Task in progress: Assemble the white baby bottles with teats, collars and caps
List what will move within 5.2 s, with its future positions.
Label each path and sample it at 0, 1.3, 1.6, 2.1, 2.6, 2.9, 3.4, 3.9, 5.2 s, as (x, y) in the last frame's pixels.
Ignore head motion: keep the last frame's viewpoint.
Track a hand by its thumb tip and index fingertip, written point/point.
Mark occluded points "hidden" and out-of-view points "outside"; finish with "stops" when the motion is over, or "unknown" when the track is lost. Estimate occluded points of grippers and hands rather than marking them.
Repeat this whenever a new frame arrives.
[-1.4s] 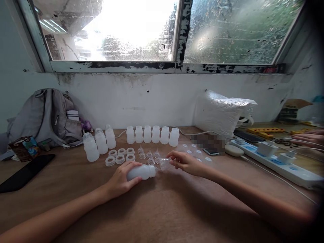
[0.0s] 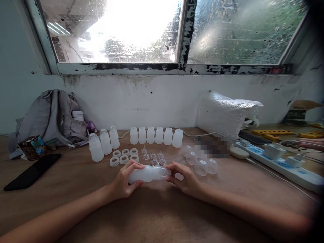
white baby bottle with collar and teat: (142, 175) (125, 138) (123, 136) (120, 136) (115, 134) (115, 134) (121, 138) stops
clear bottle cap: (162, 173) (133, 126) (127, 127) (122, 127) stops
white screw collar: (135, 159) (135, 159) (135, 159) (135, 159) (135, 159) (135, 159) (135, 159) (135, 159) (151, 179)
clear silicone teat: (163, 161) (163, 161) (163, 161) (163, 161) (163, 161) (163, 161) (163, 161) (163, 161) (155, 164)
left hand: (142, 181)/(145, 168) (124, 155)/(120, 141) (118, 163)/(118, 157) (132, 164)/(134, 158) (135, 165)/(135, 164) (133, 142)/(134, 138) (126, 131)/(125, 129) (127, 130)/(125, 126) (151, 188)/(153, 171)
right hand: (167, 177)/(165, 169) (134, 126)/(130, 120) (127, 126)/(124, 120) (120, 127)/(118, 121) (148, 148)/(145, 143) (162, 162)/(160, 158) (162, 163)/(159, 159) (163, 163)/(159, 159) (161, 167)/(158, 163)

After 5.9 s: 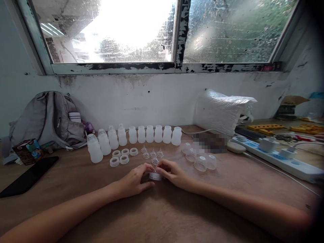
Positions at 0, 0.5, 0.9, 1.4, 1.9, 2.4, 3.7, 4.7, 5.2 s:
white screw collar: (155, 175) (146, 167) (146, 163) (145, 160) (146, 158) (134, 158) (144, 178) (156, 152) (157, 156)
clear silicone teat: (155, 169) (146, 169) (146, 165) (142, 161) (143, 160) (139, 159) (150, 177) (161, 154) (161, 155)
white baby bottle body: (133, 135) (133, 135) (133, 135) (133, 135) (133, 135) (133, 135) (133, 136) (144, 158) (144, 162)
left hand: (154, 185)/(155, 173) (145, 166)/(144, 165) (145, 164)/(147, 160) (143, 160)/(145, 158) (142, 158)/(144, 157) (136, 155)/(136, 157) (135, 129)/(133, 130) (150, 165)/(146, 150) (148, 161)/(148, 156)
right hand: (157, 169)/(157, 172) (148, 169)/(146, 164) (146, 163)/(148, 161) (143, 160)/(146, 159) (144, 158)/(144, 156) (141, 158)/(141, 160) (152, 177)/(157, 185) (162, 153)/(160, 157) (165, 153)/(164, 152)

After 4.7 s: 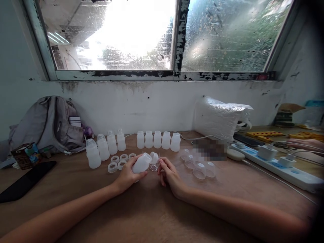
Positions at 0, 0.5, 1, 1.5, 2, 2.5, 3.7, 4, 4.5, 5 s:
white screw collar: (154, 158) (155, 162) (154, 164) (154, 167) (152, 164) (159, 158) (149, 170) (146, 166) (149, 172) (149, 174)
clear silicone teat: (158, 160) (159, 162) (158, 164) (159, 165) (158, 161) hidden (155, 168) (151, 164) (155, 171) (155, 172)
white baby bottle body: (142, 164) (142, 168) (141, 167) (142, 169) (141, 174) (151, 178) (139, 174) (136, 171) (137, 177) (137, 176)
clear bottle cap: (184, 155) (184, 155) (184, 155) (184, 155) (184, 155) (184, 155) (184, 153) (165, 142) (166, 162) (166, 164)
left hand: (147, 171)/(144, 157) (146, 167)/(146, 162) (148, 172)/(145, 161) (148, 175)/(146, 162) (144, 166)/(145, 169) (156, 176)/(158, 172) (141, 183)/(142, 166) (137, 178)/(137, 165) (140, 183)/(141, 168) (139, 183)/(141, 169)
right hand: (160, 160)/(157, 163) (163, 160)/(162, 158) (161, 160)/(161, 161) (160, 158)/(166, 169) (156, 168)/(151, 160) (151, 154)/(148, 156) (182, 150)/(187, 151) (169, 145)/(167, 140) (171, 166)/(171, 159) (171, 167)/(168, 160)

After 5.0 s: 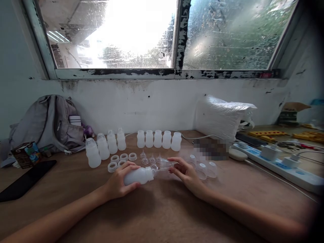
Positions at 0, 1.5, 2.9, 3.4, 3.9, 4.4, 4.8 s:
white screw collar: (149, 174) (153, 183) hidden hidden hidden hidden hidden
white baby bottle body: (136, 177) (137, 188) (130, 141) stops
clear bottle cap: (167, 164) (159, 182) (129, 130) stops
white screw collar: (122, 164) (122, 164) (122, 164) (122, 164) (137, 174) (142, 193) (139, 185)
clear silicone teat: (153, 166) (153, 166) (153, 166) (153, 166) (153, 166) (153, 166) (150, 175)
left hand: (139, 184)/(141, 169) (139, 197)/(145, 175) (134, 182)/(138, 172) (134, 181)/(137, 171) (134, 188)/(140, 185) (140, 200)/(145, 181) (138, 194)/(137, 179)
right hand: (171, 167)/(169, 160) (165, 187)/(159, 177) (130, 130)/(126, 127) (131, 129)/(125, 127) (132, 128)/(130, 121) (153, 168)/(155, 163) (149, 181)/(149, 176)

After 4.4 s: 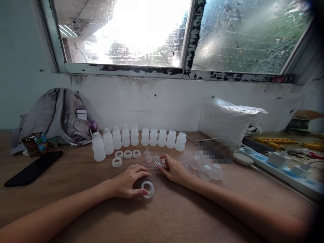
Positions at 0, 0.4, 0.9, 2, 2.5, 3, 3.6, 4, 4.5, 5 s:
white screw collar: (147, 189) (145, 181) (149, 182) (154, 184) (154, 171) (138, 160) (138, 162) (139, 159) (139, 161) (136, 158)
clear silicone teat: (157, 165) (155, 172) (154, 173) (153, 185) (152, 172) (146, 167) (139, 162) (136, 158) (135, 160) (132, 157)
left hand: (146, 195)/(152, 177) (145, 189)/(145, 174) (147, 188)/(153, 175) (152, 177)/(151, 178) (152, 179)/(154, 167) (137, 163)/(138, 159) (138, 166)/(140, 162) (136, 156)/(137, 154) (137, 158)/(137, 159) (133, 155)/(133, 155)
right hand: (159, 166)/(161, 161) (155, 177)/(155, 173) (158, 181)/(151, 166) (159, 187)/(154, 179) (155, 170)/(157, 168) (139, 161)/(138, 158) (139, 163)/(139, 159) (141, 158)/(141, 155) (140, 161)/(141, 157) (144, 155)/(141, 152)

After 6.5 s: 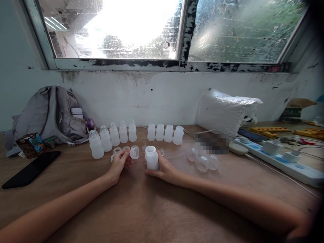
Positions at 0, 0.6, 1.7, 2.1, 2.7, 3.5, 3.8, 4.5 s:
white screw collar: (135, 153) (137, 157) (138, 156) (139, 156) (138, 155) (138, 158) (139, 162) (135, 168)
clear silicone teat: (130, 153) (133, 156) (133, 155) (135, 154) (133, 154) (134, 159) (134, 161) hidden
white baby bottle body: (152, 159) (151, 159) (151, 159) (152, 159) (151, 160) (152, 159) (153, 163) (150, 169)
left hand: (131, 149)/(132, 155) (133, 152)/(133, 152) (132, 151)/(133, 150) (136, 156)/(136, 150) (133, 153)/(135, 150) (138, 156)/(139, 152) (141, 167)/(141, 157) (137, 172)/(140, 163)
right hand: (148, 172)/(149, 156) (151, 166)/(152, 155) (151, 166)/(152, 155) (151, 167)/(152, 156) (150, 163)/(152, 159) (151, 166)/(152, 155) (153, 162)/(153, 161) (151, 177)/(148, 165)

